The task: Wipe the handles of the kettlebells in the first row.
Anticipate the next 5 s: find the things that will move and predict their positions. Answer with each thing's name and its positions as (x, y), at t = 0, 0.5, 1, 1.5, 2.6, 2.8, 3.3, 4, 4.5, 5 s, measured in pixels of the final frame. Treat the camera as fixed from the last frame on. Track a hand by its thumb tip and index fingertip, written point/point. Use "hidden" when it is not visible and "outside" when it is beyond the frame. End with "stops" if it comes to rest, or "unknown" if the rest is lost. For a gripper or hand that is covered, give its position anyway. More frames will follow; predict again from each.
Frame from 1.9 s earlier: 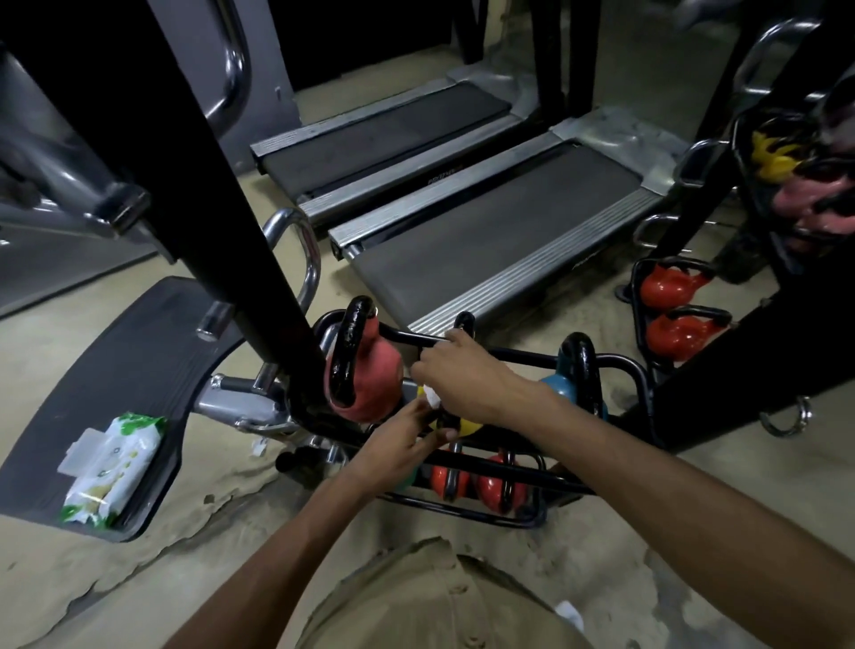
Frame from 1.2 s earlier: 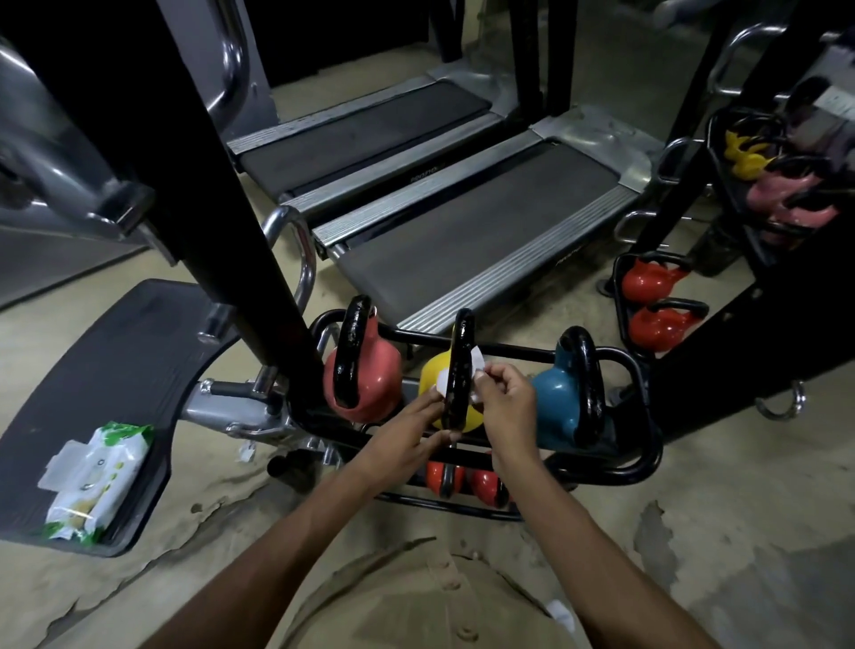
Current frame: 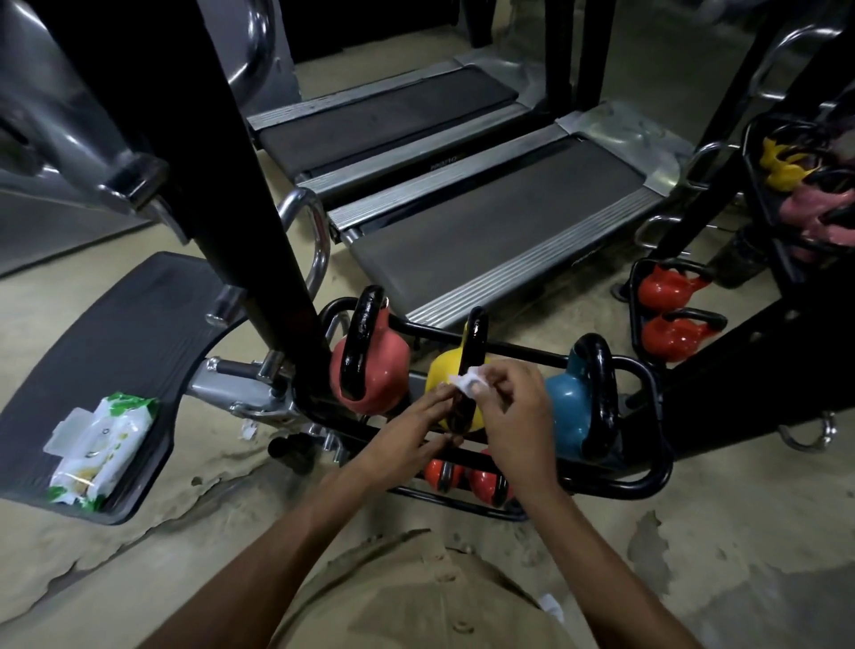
white wet wipe: (469, 383) (478, 391) (445, 425) (476, 393) (449, 377) (454, 408) (477, 422) (454, 410) (463, 394) (473, 379)
left hand: (455, 433)/(463, 394) (454, 439)/(466, 395) (452, 440)/(460, 411) (451, 441)/(456, 381) (440, 430)/(447, 368) (445, 430)/(443, 368) (448, 433)/(447, 366) (442, 429)/(444, 367) (436, 436)/(446, 379) (450, 431)/(448, 359)
right hand: (480, 382)/(480, 376) (482, 395)/(481, 391) (445, 417)/(446, 408) (479, 398)/(463, 379) (445, 423)/(444, 418) (468, 435)/(459, 428) (477, 406)/(466, 391) (460, 433)/(454, 426) (447, 430)/(436, 405) (487, 388)/(476, 380)

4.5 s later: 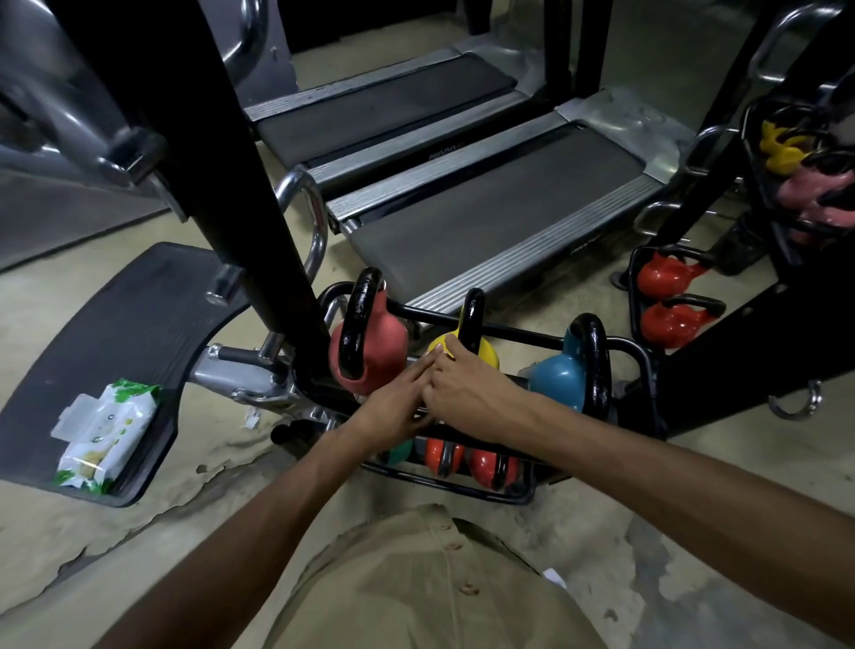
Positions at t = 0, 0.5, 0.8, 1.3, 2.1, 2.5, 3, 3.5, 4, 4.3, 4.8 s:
white wet wipe: (460, 372) (469, 357) (485, 331) (464, 284) (482, 299) (469, 369) (459, 374) (448, 379) (472, 378) (481, 384) (601, 284)
left hand: (434, 415)/(443, 360) (447, 409)/(445, 338) (464, 400)/(465, 323) (461, 399)/(465, 327) (448, 410)/(453, 372) (436, 415)/(447, 371) (424, 426)/(446, 383) (424, 423)/(447, 381) (430, 424)/(446, 374) (440, 398)/(444, 338) (550, 383)/(561, 322)
right hand: (445, 409)/(434, 385) (483, 365)/(472, 358) (479, 357)/(462, 345) (484, 281)/(480, 298) (483, 303)/(480, 307) (479, 378)/(472, 374) (443, 369)/(455, 372) (455, 408)/(449, 403) (473, 387)/(471, 363) (479, 396)/(477, 377) (613, 286)/(601, 276)

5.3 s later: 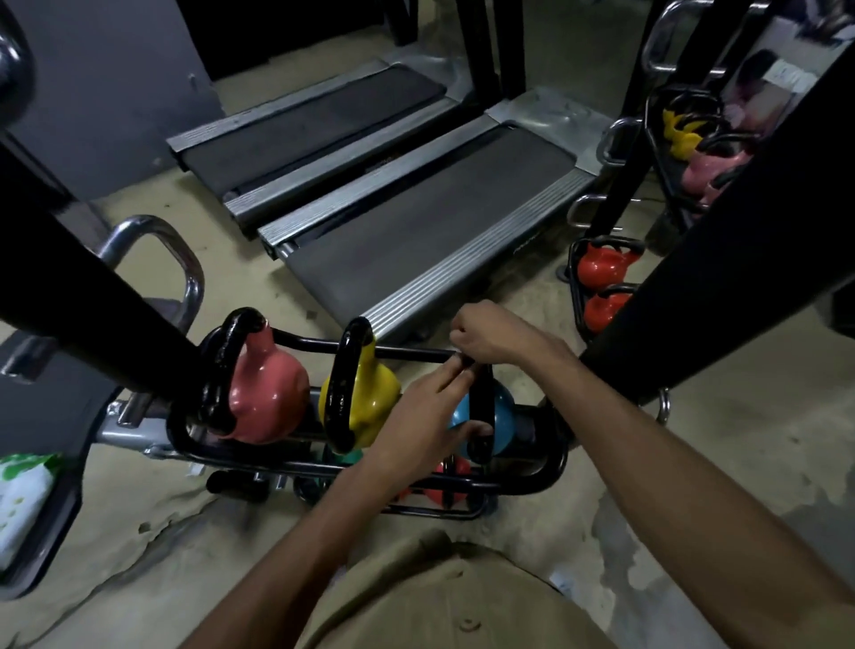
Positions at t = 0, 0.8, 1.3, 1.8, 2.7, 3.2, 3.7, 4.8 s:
white wet wipe: (471, 319) (486, 337) (489, 338) (492, 338) (491, 344) (490, 347) (483, 328) (489, 343)
left hand: (488, 426)/(479, 353) (482, 429)/(469, 356) (473, 436)/(482, 371) (482, 434)/(484, 374) (480, 452)/(468, 374) (468, 450)/(471, 375) (482, 459)/(472, 377) (472, 460)/(463, 376)
right hand: (461, 330)/(468, 347) (495, 344)/(489, 338) (462, 344)/(471, 353) (494, 357)/(489, 353) (462, 359)/(465, 368) (488, 362)/(479, 357) (494, 335)/(496, 334) (485, 359)/(462, 358)

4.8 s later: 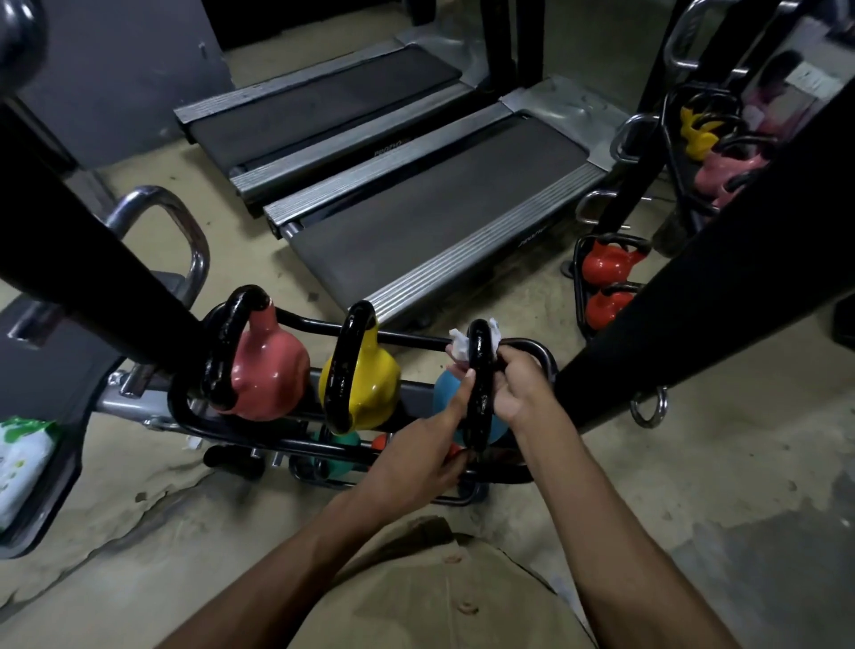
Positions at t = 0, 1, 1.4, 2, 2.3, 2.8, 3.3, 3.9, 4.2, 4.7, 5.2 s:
white wet wipe: (490, 335) (463, 362) (477, 322) (490, 362) (490, 369) (465, 359) (458, 384) (468, 360) (482, 398) (472, 389) (473, 404)
left hand: (468, 447)/(463, 366) (473, 439)/(481, 418) (469, 440)/(477, 418) (472, 442)/(481, 418) (473, 442)/(478, 420) (468, 456)/(470, 431) (454, 461)/(464, 414) (458, 464)/(470, 422) (459, 465)/(461, 414) (449, 469)/(461, 420) (446, 464)/(464, 417)
right hand: (486, 349)/(463, 348) (486, 369)/(464, 361) (461, 356)/(457, 345) (497, 380)/(486, 373) (500, 378)/(492, 370) (463, 410)/(457, 403) (495, 378)/(483, 383) (460, 419)/(458, 395) (497, 407)/(490, 393) (485, 394)/(478, 385) (478, 416)/(478, 405)

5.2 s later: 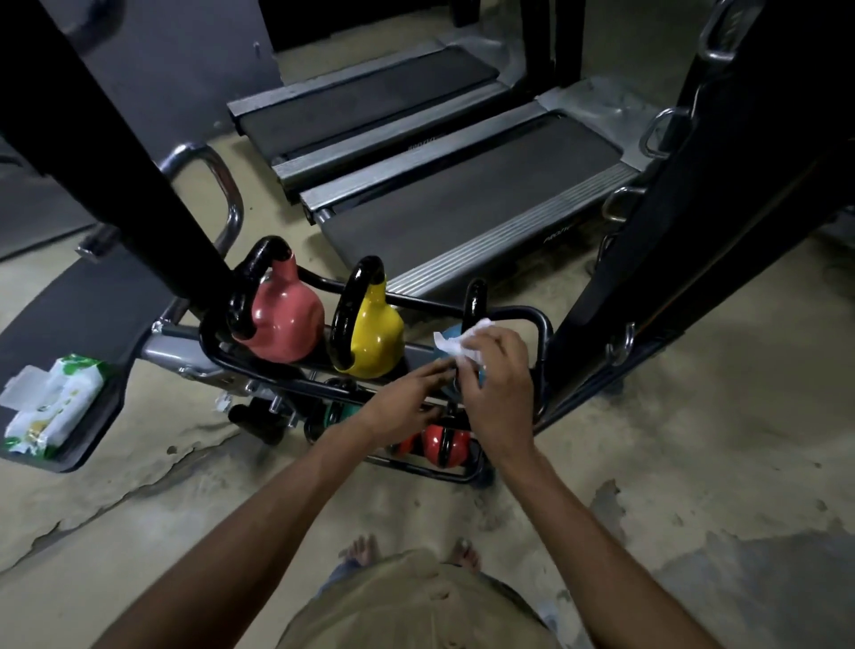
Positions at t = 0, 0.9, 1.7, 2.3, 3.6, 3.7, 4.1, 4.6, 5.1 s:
white wet wipe: (461, 343) (470, 315) (453, 352) (461, 337) hidden hidden (462, 385) (479, 361) (461, 368)
left hand: (438, 408)/(458, 369) (432, 412)/(459, 367) (438, 411)/(456, 378) (435, 412)/(459, 374) (442, 412)/(458, 380) (441, 412)/(455, 388) (439, 413)/(463, 370) stops
right hand: (465, 354)/(465, 344) (450, 367)/(463, 364) (485, 355)/(469, 343) (454, 381)/(451, 373) (445, 373)/(463, 373) (446, 379)/(455, 376) (472, 388)/(468, 388) (485, 362)/(479, 340) (472, 366)/(472, 368)

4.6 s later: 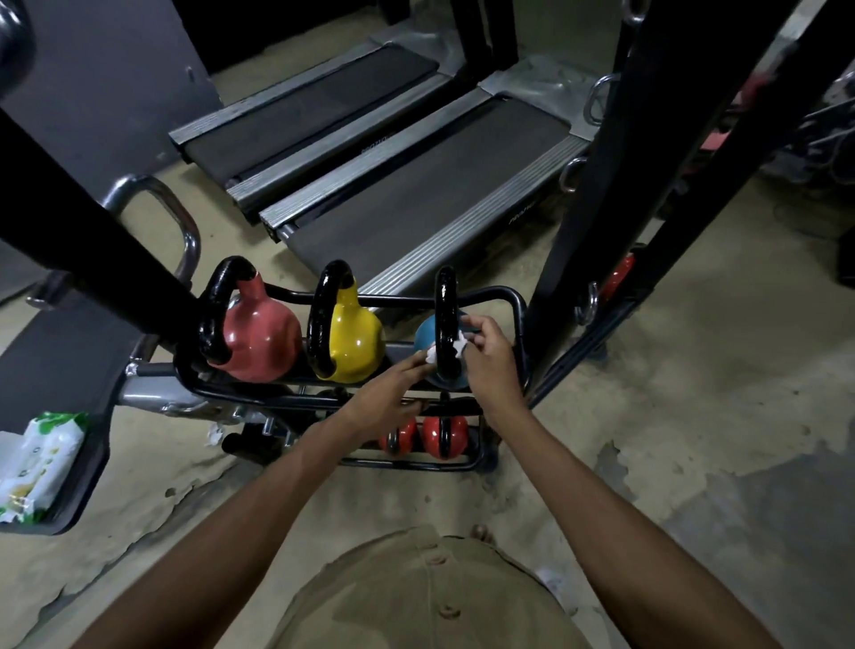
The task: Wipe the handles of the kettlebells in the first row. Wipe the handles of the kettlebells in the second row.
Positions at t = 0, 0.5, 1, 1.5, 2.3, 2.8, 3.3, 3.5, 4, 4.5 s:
white wet wipe: (457, 345) (440, 354) (431, 353) (450, 351) (426, 273) (441, 306) (458, 343) (458, 362) (302, 488) (296, 498)
left hand: (422, 403)/(439, 360) (425, 405)/(441, 362) (428, 403)/(437, 357) (427, 402)/(438, 357) (441, 389)/(436, 315) (453, 419)/(449, 360) (438, 438)/(453, 371) (431, 447)/(445, 379) (283, 495)/(293, 462) (285, 504)/(288, 497)
right hand: (463, 345)/(454, 325) (450, 351)/(450, 352) (423, 326)/(438, 324) (463, 356)/(461, 340) (437, 266)/(443, 274) (429, 331)/(434, 333) (466, 346)/(456, 329) (473, 367)/(465, 348) (315, 480)/(309, 470) (295, 508)/(302, 508)

